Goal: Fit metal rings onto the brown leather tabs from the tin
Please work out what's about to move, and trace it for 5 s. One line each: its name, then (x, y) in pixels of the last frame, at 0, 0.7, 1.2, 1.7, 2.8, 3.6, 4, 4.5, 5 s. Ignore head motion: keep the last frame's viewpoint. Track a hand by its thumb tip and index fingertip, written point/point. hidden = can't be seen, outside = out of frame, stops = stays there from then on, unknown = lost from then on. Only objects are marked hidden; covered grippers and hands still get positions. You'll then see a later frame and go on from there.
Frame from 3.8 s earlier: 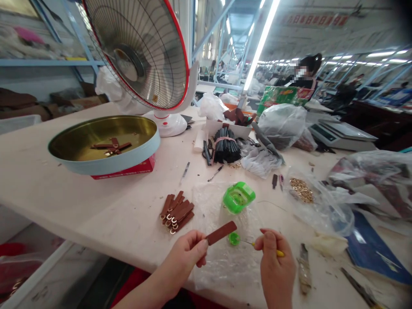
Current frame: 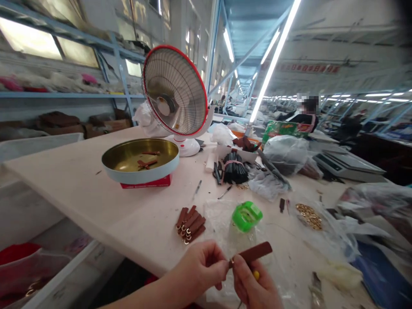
yellow-handled awl: (254, 277) (249, 288) (248, 285) (248, 282) hidden (257, 288) (261, 299) (256, 290) (264, 284)
brown leather tab: (253, 253) (239, 248) (236, 244) (241, 255) (250, 259) (249, 258) (255, 270) (248, 262) (244, 256)
left hand: (228, 265)/(221, 267) (226, 283)/(231, 283) (226, 274)/(220, 266) (228, 280)/(222, 280) (239, 287)/(221, 279) (244, 289)/(226, 282) (242, 289)/(224, 281) (235, 289)/(225, 281) (232, 270)/(228, 273)
right hand: (237, 255)/(235, 270) (230, 268)/(227, 275) unknown

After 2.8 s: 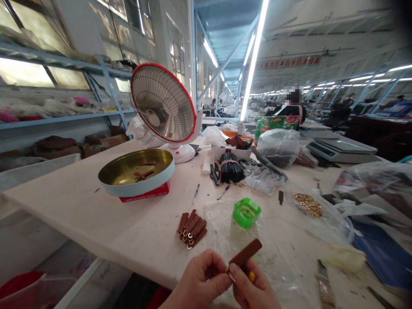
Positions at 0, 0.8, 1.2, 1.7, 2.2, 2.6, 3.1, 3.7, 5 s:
yellow-handled awl: hidden (254, 280) (256, 289) (253, 283) (262, 276) (284, 258) (298, 266) (301, 284) hidden
brown leather tab: (246, 253) (244, 253) (249, 262) (245, 256) (242, 252) (237, 239) (244, 239) (252, 254) hidden
left hand: (236, 281)/(221, 277) (239, 281)/(224, 278) (238, 282)/(222, 278) (232, 284)/(224, 278) (231, 266)/(228, 270) (231, 252)/(228, 256) (239, 253)/(235, 257) (241, 275)/(236, 274) (170, 199)/(170, 200)

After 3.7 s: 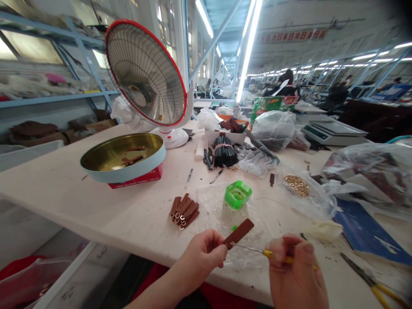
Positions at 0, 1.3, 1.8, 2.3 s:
brown leather tab: (136, 159) (136, 159) (131, 150) (251, 234)
left hand: (227, 253)/(222, 252) (157, 184)/(158, 185) (134, 154)/(130, 158) (225, 251)/(220, 253)

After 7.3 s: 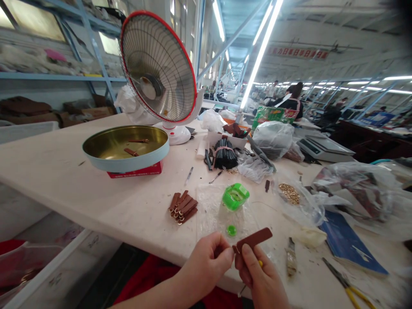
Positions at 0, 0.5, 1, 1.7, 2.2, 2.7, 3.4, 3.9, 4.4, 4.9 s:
yellow-handled awl: (259, 265) (260, 268) (255, 267) (254, 265) (259, 281) (253, 255) (264, 234) (272, 239) (274, 249) (249, 253)
brown leather tab: (254, 239) (256, 244) (258, 252) (249, 242) (262, 263) (242, 238) (230, 219) (231, 221) (236, 227) (233, 232)
left hand: (230, 254)/(227, 260) (232, 259)/(229, 266) (231, 261)/(228, 269) (236, 268)/(228, 261) (235, 260)/(225, 260) (226, 250)/(223, 253) (221, 227)/(216, 232) (223, 232)/(219, 236) (224, 239)/(220, 242) (221, 246)/(215, 249)
right hand: (242, 246)/(237, 258) (242, 250)/(240, 262) (233, 254)/(241, 271) (237, 253)/(233, 261) (240, 258)/(233, 265) (241, 240)/(235, 248) (261, 221)/(257, 228) (276, 225)/(268, 231) (288, 234)/(276, 239) (237, 236)/(232, 248)

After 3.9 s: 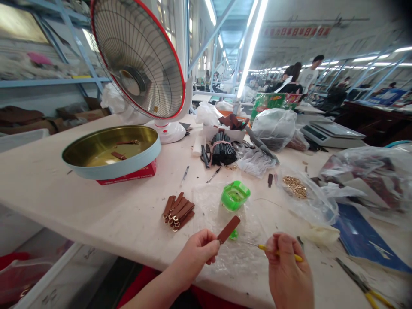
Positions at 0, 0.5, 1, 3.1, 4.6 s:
yellow-handled awl: (277, 251) (280, 271) (249, 274) (253, 267) hidden
brown leather tab: (228, 230) (232, 242) (228, 248) hidden hidden
brown leather tab: (118, 155) (118, 155) (118, 155) (237, 243) (242, 241)
left hand: (219, 245)/(215, 249) (218, 258)/(214, 261) (213, 269)/(207, 271) (205, 248)/(203, 248) (214, 258)/(212, 263)
right hand: (281, 234)/(272, 241) (298, 253)/(282, 256) (233, 254)/(230, 266) (231, 246)/(230, 253) (218, 252)/(220, 246)

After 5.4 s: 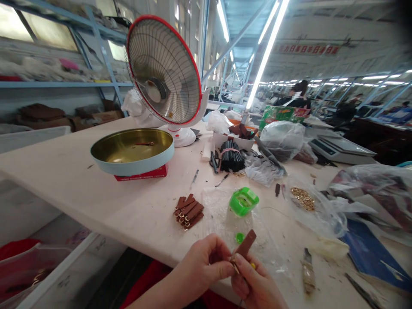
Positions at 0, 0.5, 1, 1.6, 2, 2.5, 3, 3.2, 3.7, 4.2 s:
yellow-handled awl: (252, 268) (253, 273) (253, 278) (249, 274) (260, 266) (256, 265) (273, 242) (267, 239) (286, 260) (302, 283)
brown leather tab: (245, 245) (255, 260) (249, 255) (247, 257) (242, 248) (240, 241) (234, 229) (233, 229) (244, 238) (240, 242)
left hand: (235, 270)/(226, 262) (231, 265)/(222, 264) (230, 271)/(222, 268) (229, 265)/(225, 268) (229, 257)/(225, 260) (229, 249)/(225, 251) (226, 236)/(221, 241) (223, 236)/(219, 239) (238, 249)/(228, 255) (225, 252)/(222, 252)

